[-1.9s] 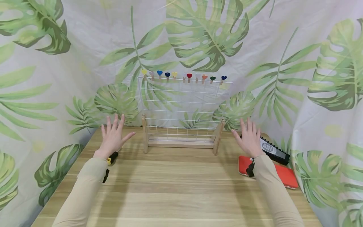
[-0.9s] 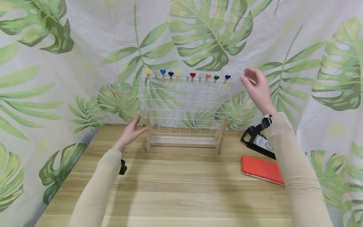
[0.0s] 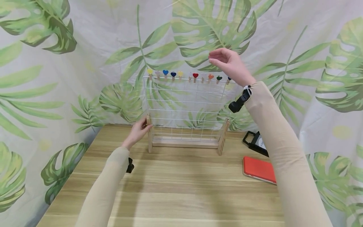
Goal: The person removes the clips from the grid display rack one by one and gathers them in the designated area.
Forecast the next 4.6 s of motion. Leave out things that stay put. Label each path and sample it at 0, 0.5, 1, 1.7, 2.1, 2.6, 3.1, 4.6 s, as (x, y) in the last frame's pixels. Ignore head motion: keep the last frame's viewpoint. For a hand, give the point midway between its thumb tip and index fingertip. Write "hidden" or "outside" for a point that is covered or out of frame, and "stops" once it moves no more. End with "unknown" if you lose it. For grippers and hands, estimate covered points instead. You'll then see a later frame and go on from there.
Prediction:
bright yellow heart clip: (150, 73) (150, 73) (150, 73) (151, 74) (151, 74) (151, 74) (149, 68) (171, 137)
right hand: (202, 58) (189, 59) (163, 61) (142, 71) (142, 73) (142, 72) (141, 64) (165, 135)

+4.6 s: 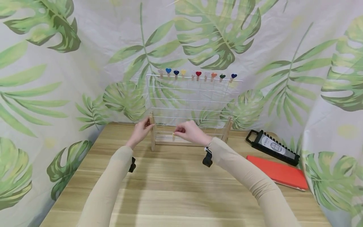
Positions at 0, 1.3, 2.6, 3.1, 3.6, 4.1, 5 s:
bright yellow heart clip: (174, 136) (167, 163) stops
right hand: (168, 134) (161, 159) (164, 70) (156, 68) (153, 71) stops

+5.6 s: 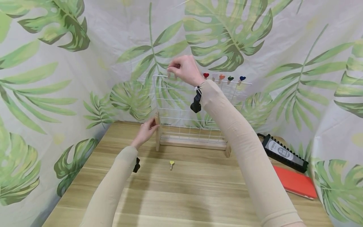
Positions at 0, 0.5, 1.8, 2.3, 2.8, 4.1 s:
white heart clip: (168, 73) (173, 68) (186, 133) (184, 156) (180, 163) (180, 164)
right hand: (162, 70) (165, 65) (179, 131) (177, 153) (175, 160) (176, 152)

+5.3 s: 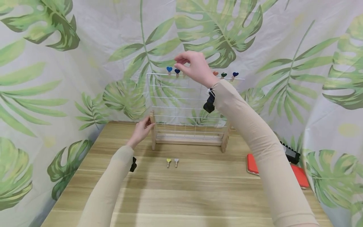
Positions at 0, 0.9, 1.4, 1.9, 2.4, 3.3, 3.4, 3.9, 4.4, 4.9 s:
light blue heart clip: (170, 71) (169, 72) (169, 71) (172, 71) (184, 101) (187, 156) (186, 158) (185, 160) (183, 161) (182, 162)
right hand: (168, 64) (161, 70) (162, 67) (166, 69) (178, 98) (179, 151) (180, 153) (179, 157) stops

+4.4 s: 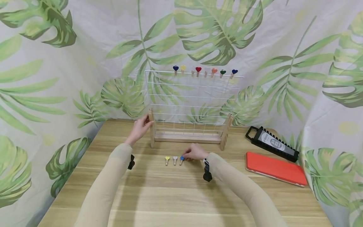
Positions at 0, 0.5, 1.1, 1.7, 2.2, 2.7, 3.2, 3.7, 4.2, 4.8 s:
navy heart clip: (176, 69) (176, 69) (176, 69) (176, 69) (176, 69) (175, 70) (175, 66) (181, 71) (189, 102) (192, 140)
right hand: (176, 156) (175, 156) (176, 142) (174, 78) (170, 65) (168, 68) (168, 64) (175, 68) (182, 100) (185, 139)

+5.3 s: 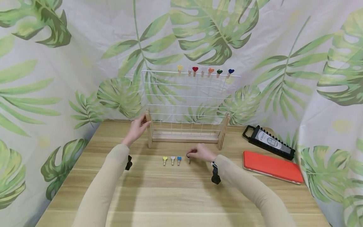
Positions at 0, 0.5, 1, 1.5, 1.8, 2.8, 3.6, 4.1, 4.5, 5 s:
pale yellow heart clip: (180, 69) (180, 69) (180, 69) (180, 69) (180, 69) (180, 69) (179, 69) (182, 67) (188, 72) (196, 102)
right hand: (180, 154) (179, 157) (180, 156) (181, 131) (182, 105) (173, 66) (172, 68) (176, 64) (182, 70) (189, 101)

